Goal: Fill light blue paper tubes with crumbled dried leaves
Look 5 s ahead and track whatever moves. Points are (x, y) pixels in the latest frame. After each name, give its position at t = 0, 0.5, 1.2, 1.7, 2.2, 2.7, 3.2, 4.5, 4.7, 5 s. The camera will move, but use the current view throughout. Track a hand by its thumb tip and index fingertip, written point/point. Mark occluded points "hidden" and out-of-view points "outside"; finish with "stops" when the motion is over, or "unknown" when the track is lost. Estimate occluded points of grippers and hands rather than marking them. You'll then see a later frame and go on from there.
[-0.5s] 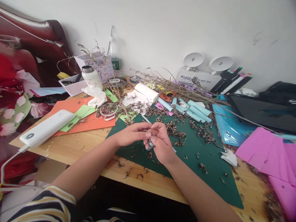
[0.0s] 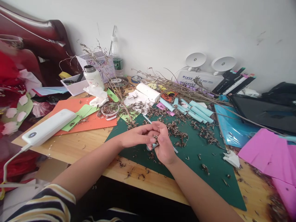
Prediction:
light blue paper tube: (154, 143) (151, 143) (151, 141) (153, 141) (149, 144) (149, 145) (148, 144) (150, 141) (148, 145) (148, 146)
left hand: (157, 142)/(162, 134) (154, 142)/(161, 134) (142, 122)/(148, 116) (158, 152)/(159, 138) (156, 146)/(161, 142) (155, 142)/(158, 140) (155, 143)/(154, 141) (155, 150)/(155, 143) (153, 138)/(157, 145) (151, 136)/(152, 149)
right hand: (161, 136)/(153, 125) (159, 133)/(151, 123) (151, 136)/(149, 126) (152, 136)/(160, 120) (154, 134)/(158, 116) (159, 137)/(159, 115) (156, 132)/(159, 116) (156, 139)/(144, 118) (159, 138)/(145, 123) (158, 140)/(146, 126)

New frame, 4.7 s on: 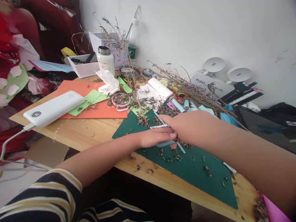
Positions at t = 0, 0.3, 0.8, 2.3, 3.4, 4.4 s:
light blue paper tube: (166, 142) (166, 143) (167, 142) (157, 128) (164, 139) (169, 139)
pinch of dried leaf crumbs: hidden hidden hidden hidden (190, 123) (175, 127)
left hand: (181, 136)/(177, 144) (180, 135)/(173, 147) (176, 140)/(173, 146) (153, 106)/(161, 116) (172, 138)/(166, 143) (171, 132)/(172, 144)
right hand: (175, 137)/(160, 120) (176, 138)/(161, 123) (192, 130)/(186, 116) (158, 144)/(163, 125) (187, 123)/(184, 119) (173, 123)/(168, 124)

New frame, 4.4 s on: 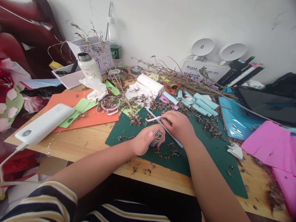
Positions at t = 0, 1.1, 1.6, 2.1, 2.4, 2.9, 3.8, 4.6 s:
pinch of dried leaf crumbs: (167, 122) (156, 136) hidden hidden hidden hidden hidden hidden
left hand: (154, 131)/(161, 142) (154, 132)/(163, 138) (159, 138)/(158, 142) (158, 141)/(162, 142) (161, 134)/(159, 139) (159, 135)/(158, 139) (162, 132)/(159, 142) (163, 137)/(159, 145)
right hand: (164, 119)/(160, 120) (162, 139)/(158, 141) (161, 135)/(151, 132) (159, 139)/(153, 138) (183, 131)/(168, 108) (157, 139)/(151, 117) (159, 141)/(147, 121) (162, 143)/(147, 118)

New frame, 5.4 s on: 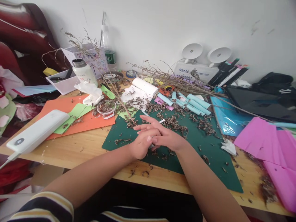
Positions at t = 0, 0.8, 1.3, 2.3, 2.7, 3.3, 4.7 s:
light blue paper tube: (152, 143) (145, 134) (148, 140) (198, 164) (271, 191) (253, 177) hidden
left hand: (152, 137)/(157, 146) (132, 105)/(151, 118) (135, 110)/(154, 119) (140, 106)/(147, 109) (140, 107)/(144, 108) (137, 107)/(144, 110) (156, 127)/(153, 130)
right hand: (150, 138)/(140, 117) (163, 162)/(173, 118) (146, 160)/(137, 134) (181, 186)/(223, 156) (239, 193)/outside (256, 197)/(236, 158) (191, 97)/(191, 89)

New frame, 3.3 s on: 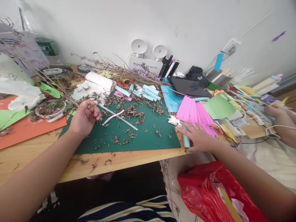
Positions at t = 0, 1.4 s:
left hand: (87, 103)/(94, 105) (110, 118)/(109, 122)
right hand: (189, 148)/(177, 128) (144, 88)/(143, 82)

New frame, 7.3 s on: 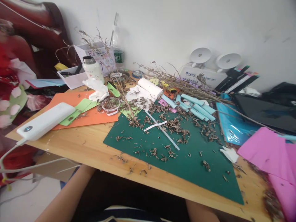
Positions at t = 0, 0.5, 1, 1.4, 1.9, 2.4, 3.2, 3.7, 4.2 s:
small bunch of dried leaves: (174, 126) (174, 126) (174, 126) (174, 126) (170, 122) (169, 122) (167, 127) (170, 122) hidden

